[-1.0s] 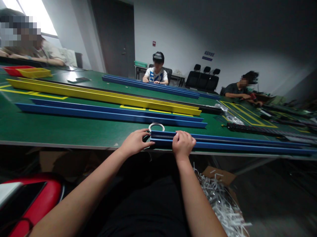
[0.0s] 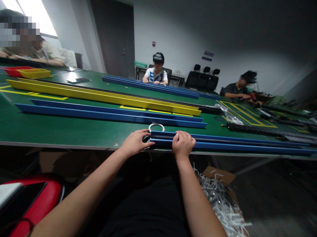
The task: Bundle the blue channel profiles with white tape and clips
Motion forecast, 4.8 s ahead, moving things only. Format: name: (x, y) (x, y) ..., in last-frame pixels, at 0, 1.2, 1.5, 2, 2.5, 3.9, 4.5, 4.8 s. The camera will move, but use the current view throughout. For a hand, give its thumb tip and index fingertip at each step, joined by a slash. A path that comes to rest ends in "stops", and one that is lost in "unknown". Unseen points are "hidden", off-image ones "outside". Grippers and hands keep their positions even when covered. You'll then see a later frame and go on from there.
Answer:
right hand: (178, 135)/(176, 133) (178, 135)/(176, 132) (178, 135)/(176, 132) (178, 135)/(176, 133) (178, 135)/(176, 132) (174, 133)/(174, 131) (162, 143)/(169, 132) (163, 144)/(170, 130)

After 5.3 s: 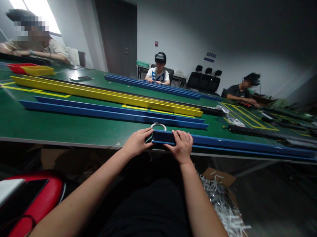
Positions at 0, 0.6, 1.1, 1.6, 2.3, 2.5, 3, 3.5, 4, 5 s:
left hand: (154, 143)/(156, 130) (154, 142)/(155, 131) (153, 142)/(156, 131) (154, 143)/(156, 132) (154, 143)/(155, 134) (154, 142)/(155, 133) (155, 143)/(156, 134) (155, 143)/(156, 135) (153, 142)/(157, 136) (159, 133)/(158, 136)

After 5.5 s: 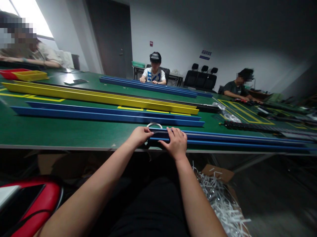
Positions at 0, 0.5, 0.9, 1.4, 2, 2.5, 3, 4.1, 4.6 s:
long blue channel profile: (228, 142) (229, 142) (228, 142) (224, 142) (211, 141) (211, 141) (186, 141) (183, 139) (183, 139)
white tape roll: (155, 128) (155, 128) (155, 128) (155, 128) (141, 127) (141, 127) (129, 126) (137, 123) (144, 115)
left hand: (155, 134)/(151, 137) (163, 132)/(163, 133) (172, 138)/(169, 127) (156, 144)/(155, 130) (149, 143)/(149, 130) (170, 144)/(165, 133) (141, 143)/(140, 128) (136, 124)/(137, 122) (142, 111)/(139, 110)
right hand: (160, 140)/(168, 128) (164, 137)/(167, 129) (172, 132)/(169, 129) (182, 129)/(178, 129) (182, 135)/(183, 139) (183, 130)/(184, 139) (189, 127)/(191, 133) (180, 130)/(182, 137) (180, 130)/(182, 136)

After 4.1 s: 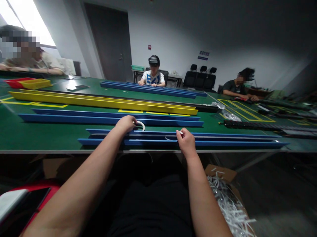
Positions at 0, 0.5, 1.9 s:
long blue channel profile: (182, 140) (182, 140) (169, 141)
white tape roll: (137, 126) (143, 117) (141, 118)
white tape backing strip: (174, 138) (174, 136) (183, 139)
left hand: (136, 126)/(137, 124) (141, 114)/(139, 113) (160, 147)/(155, 134)
right hand: (178, 131)/(181, 138) (178, 131)/(181, 137) (188, 138)/(186, 140)

